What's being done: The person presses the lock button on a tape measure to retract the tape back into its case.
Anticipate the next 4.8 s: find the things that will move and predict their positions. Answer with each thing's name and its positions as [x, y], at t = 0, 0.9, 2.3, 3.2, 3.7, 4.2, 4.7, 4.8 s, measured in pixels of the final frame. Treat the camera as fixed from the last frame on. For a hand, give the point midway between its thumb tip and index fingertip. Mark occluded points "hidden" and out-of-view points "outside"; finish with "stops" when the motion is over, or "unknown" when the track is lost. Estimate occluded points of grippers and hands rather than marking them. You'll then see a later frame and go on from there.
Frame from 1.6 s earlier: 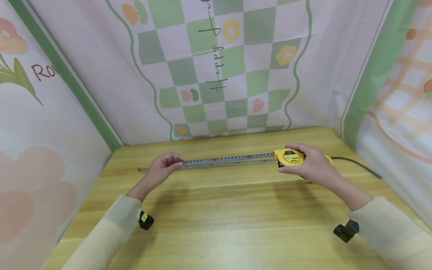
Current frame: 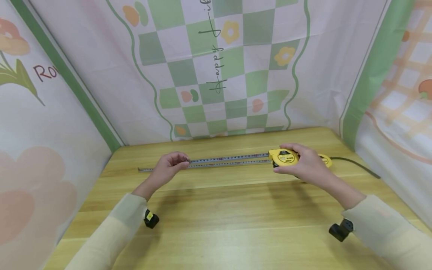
yellow tape measure: [285, 157] [281, 158] [276, 159] [273, 160] [272, 161] [269, 161] stops
left hand: [198, 163] [202, 163] [207, 163] [210, 164] [210, 164] [212, 164] stops
right hand: [285, 157] [283, 158] [277, 159] [274, 160] [273, 161] [271, 161] stops

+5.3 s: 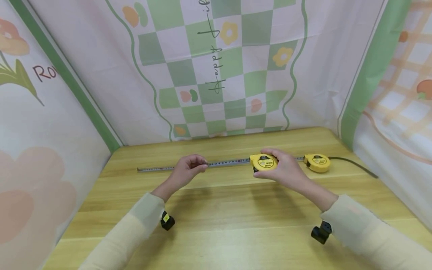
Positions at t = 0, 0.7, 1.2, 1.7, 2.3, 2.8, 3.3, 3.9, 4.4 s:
yellow tape measure: [264, 163] [261, 163] [258, 164] [257, 165] [256, 166] [254, 167] [252, 168] [250, 169] [248, 170]
left hand: [216, 165] [219, 166] [221, 166] [223, 167] [227, 167] [229, 167] [231, 168] [233, 168] [236, 168]
right hand: [266, 162] [263, 163] [260, 164] [258, 164] [257, 166] [257, 167] [254, 167] [252, 168] [250, 169]

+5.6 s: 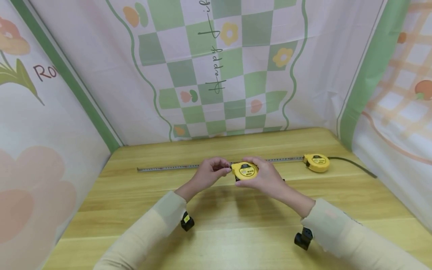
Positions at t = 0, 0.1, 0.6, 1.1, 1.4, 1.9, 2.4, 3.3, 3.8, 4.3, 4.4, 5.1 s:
yellow tape measure: [245, 171] [245, 171] [245, 172] [245, 172] [246, 172] [245, 173] [243, 175] [241, 179] [239, 182] [237, 186] stops
left hand: [240, 170] [240, 170] [240, 170] [241, 169] [242, 170] [243, 172] [243, 175] [243, 179] [242, 182] [240, 187] stops
right hand: [247, 172] [247, 172] [246, 172] [247, 173] [247, 173] [246, 173] [246, 175] [243, 179] [244, 182] [243, 187] stops

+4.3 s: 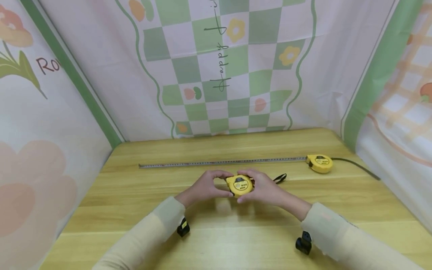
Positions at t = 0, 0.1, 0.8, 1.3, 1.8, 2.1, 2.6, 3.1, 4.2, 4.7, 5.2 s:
left hand: [243, 186] [242, 186] [241, 186] [240, 184] [239, 184] [239, 184] [239, 184] [239, 184] [235, 174] [219, 169] [189, 160]
right hand: [246, 186] [246, 186] [244, 186] [244, 185] [243, 186] [242, 185] [243, 185] [244, 184] [253, 175] [267, 162] [292, 154]

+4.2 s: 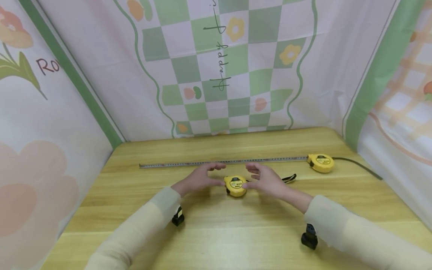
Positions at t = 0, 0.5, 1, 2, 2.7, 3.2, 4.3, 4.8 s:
left hand: [235, 174] [219, 169] [189, 161] [153, 159] [147, 164] stops
right hand: [253, 175] [268, 162] [292, 154] [321, 148] [318, 154] [318, 157] [319, 161] [319, 162]

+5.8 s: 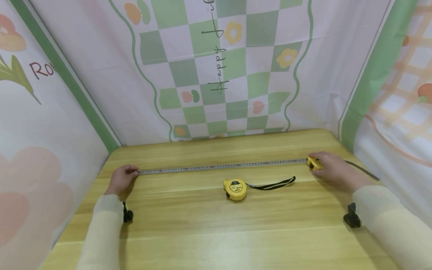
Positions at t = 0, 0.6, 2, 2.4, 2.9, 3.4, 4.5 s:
yellow tape measure: [316, 164] [317, 155] [324, 141] [326, 140] [327, 140] [327, 139] [325, 142]
left hand: [147, 171] [145, 168] [137, 155] [138, 153] [138, 154] [141, 154] [146, 152]
right hand: [320, 163] [322, 155] [329, 140] [325, 141] [330, 148] [331, 151] [328, 143]

